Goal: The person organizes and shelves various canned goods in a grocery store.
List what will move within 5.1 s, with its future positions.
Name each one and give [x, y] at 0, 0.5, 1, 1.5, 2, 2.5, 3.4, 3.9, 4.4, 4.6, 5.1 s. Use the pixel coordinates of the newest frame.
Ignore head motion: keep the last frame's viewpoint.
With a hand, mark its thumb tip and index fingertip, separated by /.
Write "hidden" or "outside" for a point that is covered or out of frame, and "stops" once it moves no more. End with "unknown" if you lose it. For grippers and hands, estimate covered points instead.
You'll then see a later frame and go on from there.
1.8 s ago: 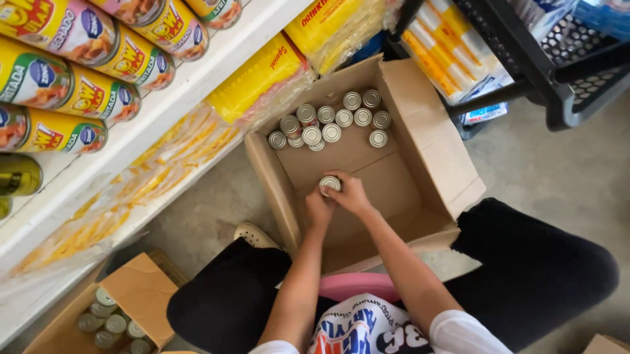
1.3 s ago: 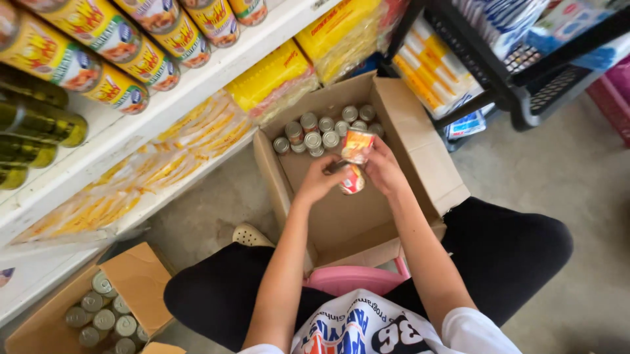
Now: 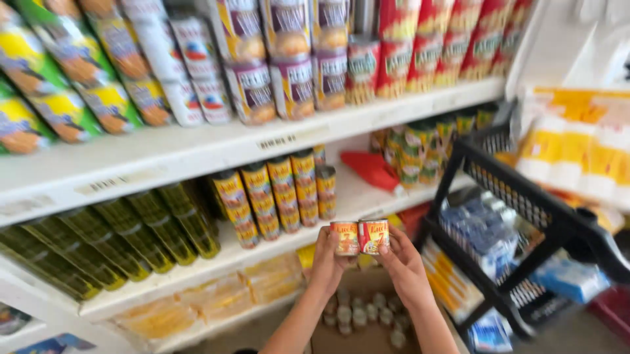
small Lucky 7 can: [344, 238] [326, 195] outside outside outside outside outside outside outside outside outside
small Lucky 7 can: [374, 237] [359, 189] outside outside outside outside outside outside outside stops
left hand: [330, 232]/[338, 230] [329, 193]/[321, 180] [365, 3]/outside outside outside outside outside outside outside outside outside
right hand: [384, 247]/[385, 225] [366, 200]/[365, 178] [421, 10]/outside outside outside outside outside outside outside outside outside

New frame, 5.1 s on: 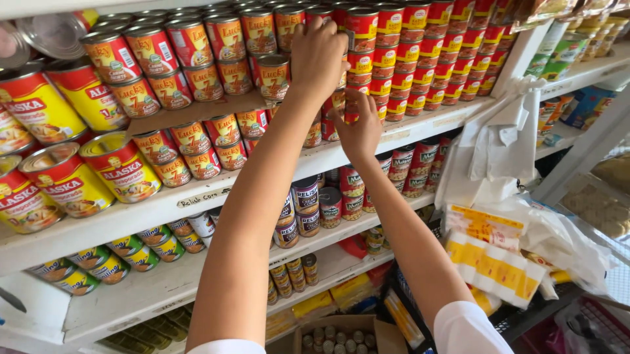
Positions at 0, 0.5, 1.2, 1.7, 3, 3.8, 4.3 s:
small Lucky 7 can: [330, 75] [334, 72] [341, 61] stops
left hand: [346, 66]/[340, 52] [330, 62]/[332, 57] [275, 84]/[270, 68] [278, 79]/[269, 61] [355, 313]/[349, 297] outside/[335, 347] outside
right hand: [331, 110]/[347, 92] [332, 115]/[347, 97] [320, 111]/[324, 91] [320, 115]/[320, 88] [373, 299]/[377, 283] outside/[357, 345] outside/[350, 352]

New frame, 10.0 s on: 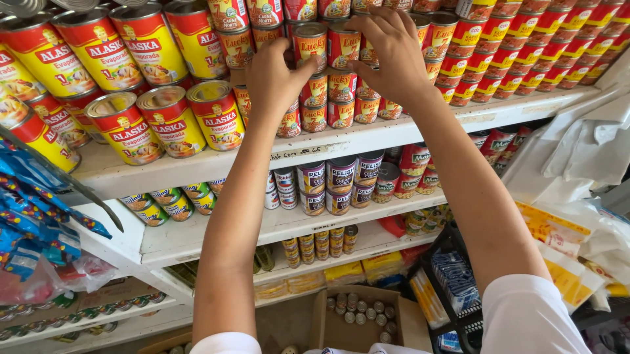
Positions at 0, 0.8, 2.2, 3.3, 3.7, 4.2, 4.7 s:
small Lucky 7 can: hidden hidden hidden [422, 297] [410, 271] [385, 250] [376, 240]
small Lucky 7 can: hidden hidden hidden [452, 314] [439, 287] [416, 248] [408, 236]
left hand: [321, 61]/[292, 57] [369, 235]/[368, 232] outside/[392, 348] [420, 293]/[419, 280] [409, 274]/[406, 255] [388, 253]/[378, 227] [381, 243]/[365, 217]
right hand: [350, 64]/[350, 25] [407, 215]/[411, 212] [401, 350]/[401, 345] [453, 320]/[456, 297] [442, 311]/[435, 265] [435, 252]/[418, 237] [409, 245]/[407, 217]

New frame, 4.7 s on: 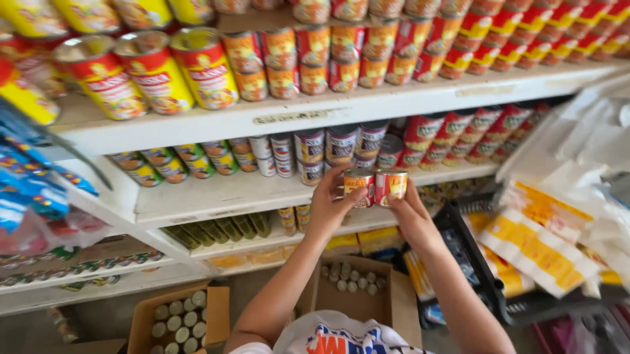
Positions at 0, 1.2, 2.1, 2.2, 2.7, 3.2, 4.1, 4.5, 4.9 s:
small Lucky 7 can: [358, 188] [229, 15] [223, 11] [223, 11] [219, 13] [227, 8] stops
small Lucky 7 can: [391, 188] [273, 12] [273, 11] [273, 12] [268, 10] [272, 5] stops
left hand: [363, 190]/[350, 166] [245, 18]/outside [244, 20]/outside [244, 21]/outside [241, 29]/outside [243, 50]/outside [306, 146]/[292, 125] [357, 217]/[353, 199] [386, 281]/[383, 255]
right hand: [390, 196]/[392, 171] [258, 29]/outside [270, 40]/outside [269, 41]/outside [271, 45]/outside [286, 48]/outside [348, 133]/[368, 92] [380, 200]/[397, 171] [400, 269]/[417, 249]

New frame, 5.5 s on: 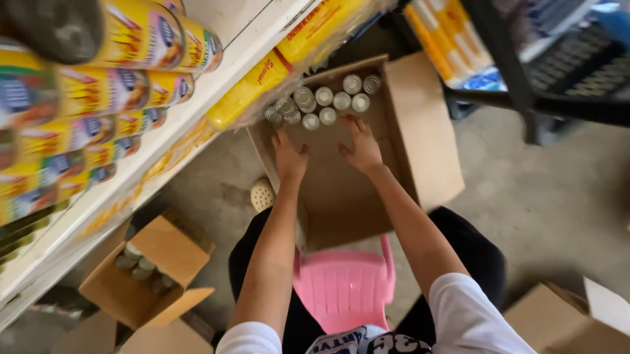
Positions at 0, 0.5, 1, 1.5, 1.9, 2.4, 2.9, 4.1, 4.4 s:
small Lucky 7 can: [286, 106] [297, 122] [309, 184] outside hidden hidden hidden hidden hidden
small Lucky 7 can: [304, 97] [316, 112] [347, 175] hidden hidden hidden hidden hidden hidden
left hand: [308, 147]/[282, 125] [308, 130]/[285, 116] [312, 180]/[300, 163] outside/[246, 295] unknown
right hand: [340, 149]/[341, 118] [315, 127]/[324, 104] [363, 166]/[344, 163] outside unknown

